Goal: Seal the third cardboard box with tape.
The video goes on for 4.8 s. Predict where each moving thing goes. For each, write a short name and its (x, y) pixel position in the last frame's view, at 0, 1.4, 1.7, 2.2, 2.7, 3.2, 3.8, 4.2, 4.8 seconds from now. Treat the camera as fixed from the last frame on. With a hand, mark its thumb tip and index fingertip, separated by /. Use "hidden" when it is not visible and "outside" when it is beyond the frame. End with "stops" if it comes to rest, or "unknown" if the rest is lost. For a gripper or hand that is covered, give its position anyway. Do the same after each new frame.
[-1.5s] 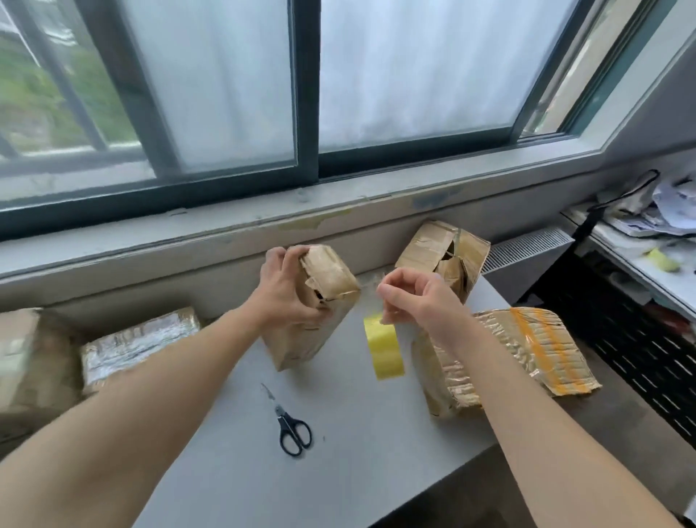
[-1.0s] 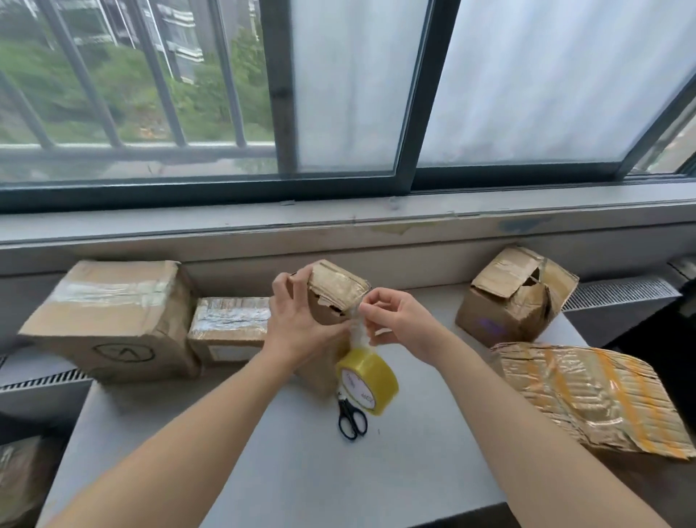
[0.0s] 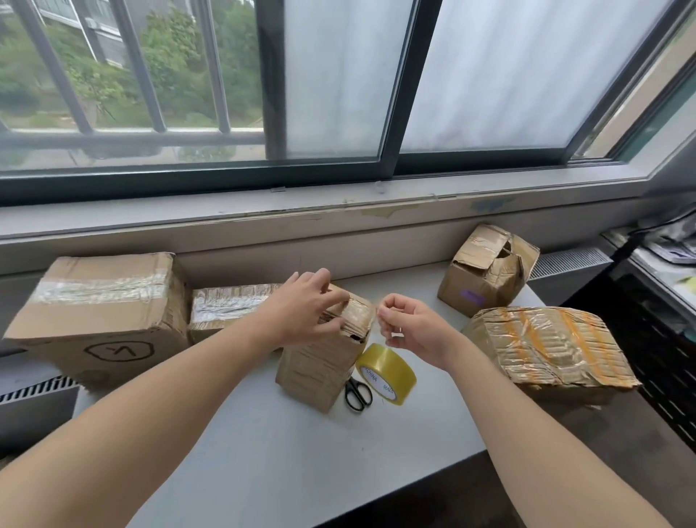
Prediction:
yellow tape roll: (385, 375) (366, 388) (366, 383) (385, 368) (381, 371) (387, 365) stops
left hand: (345, 319)/(345, 298) (340, 338)/(345, 319) (330, 338)/(345, 310) (334, 341)/(344, 318) (318, 344)/(332, 306) (321, 344)/(346, 327) (336, 342)/(340, 313) (343, 333)/(343, 320) (345, 342)/(339, 341)
right hand: (375, 312)/(381, 317) (366, 324)/(371, 329) (360, 320)/(365, 325) (366, 311)/(370, 318) (360, 312)/(365, 318) (364, 311)/(369, 319) (363, 312)/(369, 319) (365, 314)/(371, 321) (371, 313)/(377, 320)

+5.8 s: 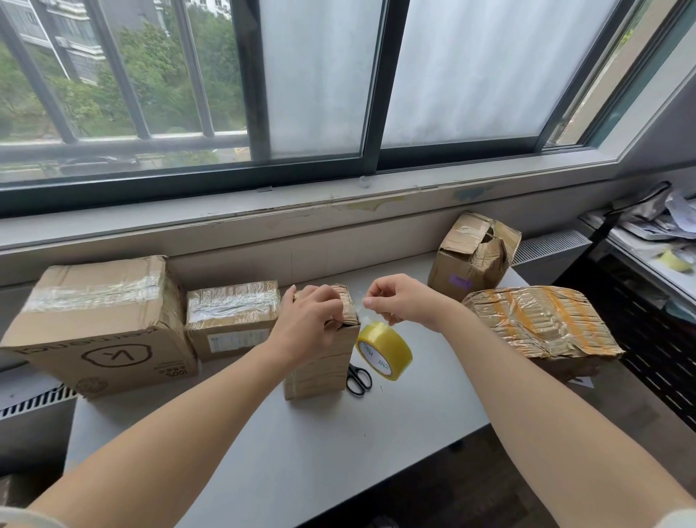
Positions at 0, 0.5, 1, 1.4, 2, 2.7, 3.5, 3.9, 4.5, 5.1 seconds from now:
narrow brown cardboard box: (321, 346) (319, 346) (319, 345) (317, 343) (315, 342) (315, 343) (315, 339) (315, 321) (310, 318) (309, 317)
yellow tape roll: (384, 351) (384, 353) (381, 351) (380, 349) (376, 336) (378, 340) (360, 341) (369, 343) (355, 337) (351, 334)
left hand: (332, 327)/(334, 326) (335, 337)/(331, 327) (336, 329)/(333, 328) (320, 330)/(329, 313) (318, 334)/(319, 307) (321, 337)/(321, 316) (317, 334)/(315, 305) (320, 322)/(317, 292) (319, 317)/(307, 299) (317, 316)/(300, 288)
right hand: (364, 300)/(368, 308) (365, 303)/(369, 310) (364, 301)/(369, 307) (351, 299)/(357, 306) (344, 305)/(351, 307) (350, 307)/(357, 309) (339, 298)/(345, 303) (346, 281)/(353, 289) (328, 279)/(333, 284) (321, 270)/(328, 278)

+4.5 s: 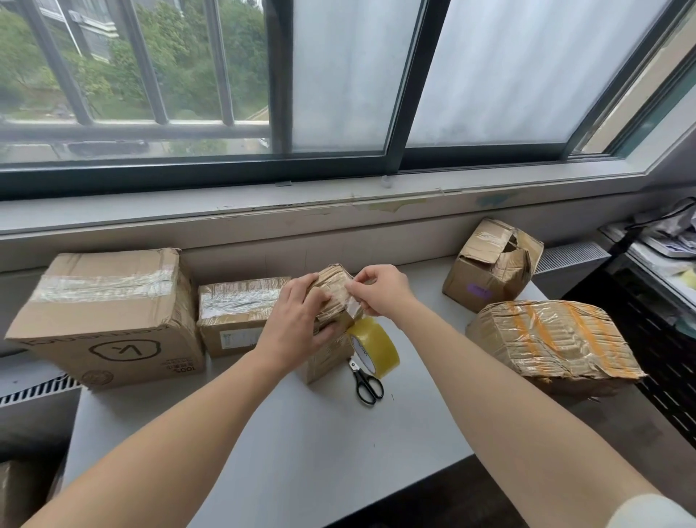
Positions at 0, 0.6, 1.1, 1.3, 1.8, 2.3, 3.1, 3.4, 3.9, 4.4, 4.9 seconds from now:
yellow tape roll: (373, 346) (370, 343) (369, 325) (367, 341) (368, 340) (368, 344) (369, 343) (370, 343) (378, 332) (369, 344) (373, 344)
left hand: (338, 323)/(324, 303) (335, 322)/(318, 291) (327, 319)/(318, 291) (331, 320)/(327, 298) (332, 321)/(326, 300) stops
right hand: (348, 283)/(353, 289) (341, 275)/(348, 283) (350, 252)/(358, 262) (343, 273)/(350, 281) (340, 265)/(347, 273) (335, 268)/(342, 276) (332, 270)/(340, 279) (341, 280)/(351, 288) (343, 264)/(356, 272) (337, 277)/(347, 286) (335, 274)/(347, 284)

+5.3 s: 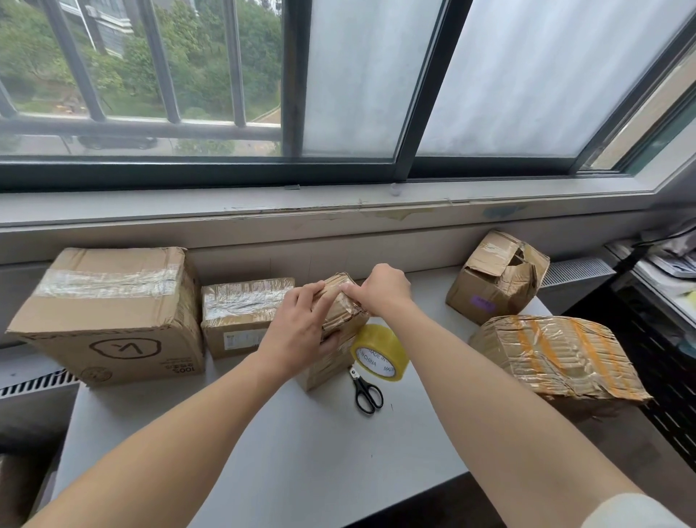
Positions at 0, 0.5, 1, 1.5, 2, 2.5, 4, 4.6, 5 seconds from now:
yellow tape roll: (378, 352) (377, 356) (376, 359) (373, 364) (400, 344) (406, 354) (371, 347) (364, 336) (365, 334)
left hand: (339, 332)/(335, 288) (341, 338)/(332, 300) (345, 339)/(336, 304) (347, 335)/(336, 300) (353, 317)/(346, 277) (349, 326)/(346, 280) (335, 330)/(359, 311) (354, 314)/(361, 267) (352, 289)/(349, 261)
right hand: (338, 282)/(361, 297) (372, 276)/(378, 283) (389, 291)/(387, 294) (360, 333)/(378, 316) (384, 337)/(387, 294) (391, 331)/(376, 305) (365, 350)/(368, 305) (357, 341)/(366, 295) (358, 344)/(362, 301)

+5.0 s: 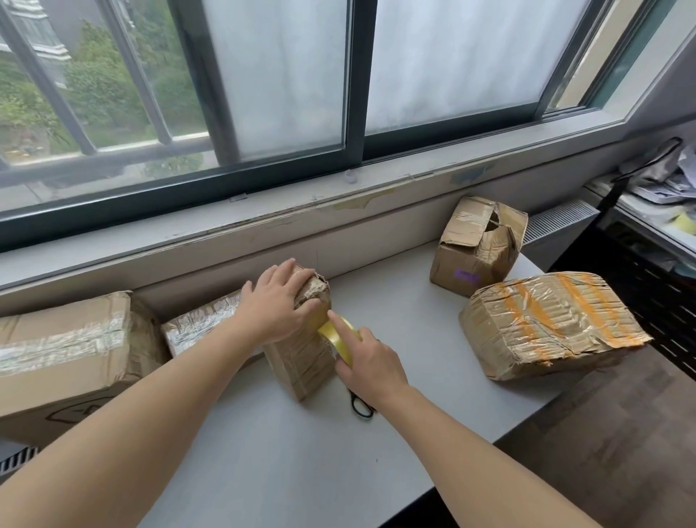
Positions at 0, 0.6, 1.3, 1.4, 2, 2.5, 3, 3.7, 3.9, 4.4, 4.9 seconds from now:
narrow brown cardboard box: (300, 337) (299, 337) (303, 345) (306, 358) (293, 399) (290, 408) (274, 415) (268, 421) (266, 421) (271, 420) (274, 420)
yellow tape roll: (341, 341) (333, 337) (333, 318) (330, 326) (328, 373) (336, 382) (345, 385) (369, 384) (366, 384) (362, 385) (359, 394)
left hand: (318, 296)/(311, 266) (324, 296)/(292, 267) (285, 298)/(268, 276) (279, 313)/(260, 296) (240, 374)/(229, 368) (241, 382)/(233, 375) (219, 393)/(211, 388) (212, 402)/(206, 398) (213, 402)/(209, 395) (209, 402)/(208, 398) (254, 399)/(238, 377)
right hand: (337, 353)/(332, 307) (333, 346)/(320, 303) (332, 331)/(336, 287) (337, 338)/(334, 299) (329, 377)/(315, 348) (327, 387)/(326, 354) (336, 392)/(315, 356) (355, 383)/(323, 373) (359, 382)/(326, 369) (362, 384)/(327, 372) (358, 392)/(327, 372)

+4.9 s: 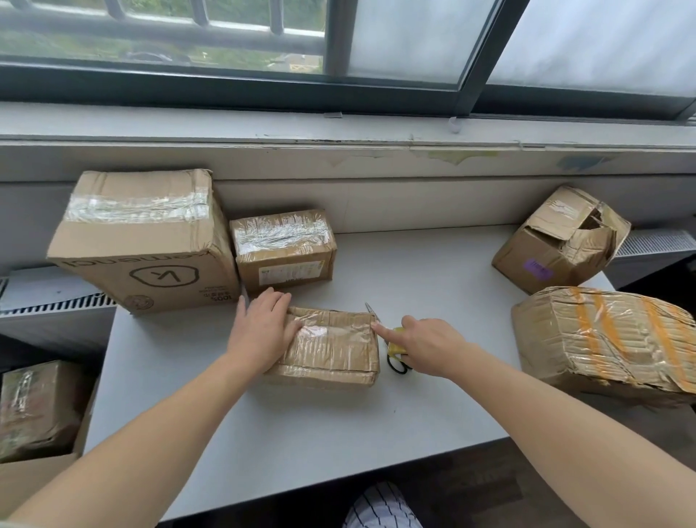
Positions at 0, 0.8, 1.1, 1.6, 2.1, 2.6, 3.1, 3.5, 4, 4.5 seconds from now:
narrow brown cardboard box: (311, 344) (306, 343) (306, 344) (311, 340) (334, 308) (286, 310) (275, 313) (276, 310) (272, 310) (269, 307)
yellow tape roll: (398, 347) (397, 349) (399, 348) (410, 325) (387, 247) (305, 240) (294, 241) (340, 249) (367, 279) (337, 299)
left hand: (299, 318)/(287, 294) (354, 333)/(345, 300) (394, 368)/(374, 301) (380, 379)/(380, 302) (354, 319)/(344, 240) (286, 284)/(271, 244) (290, 279)/(264, 244) (284, 279)/(264, 245) (281, 277)/(262, 245) (266, 254)/(257, 244)
right hand: (398, 345)/(372, 317) (395, 348)/(372, 317) (392, 349)/(372, 312) (412, 324)/(394, 287) (392, 251)/(368, 210) (315, 245)/(289, 198) (302, 235)/(279, 201) (320, 257)/(282, 229) (341, 283)/(307, 257) (322, 299)/(302, 256)

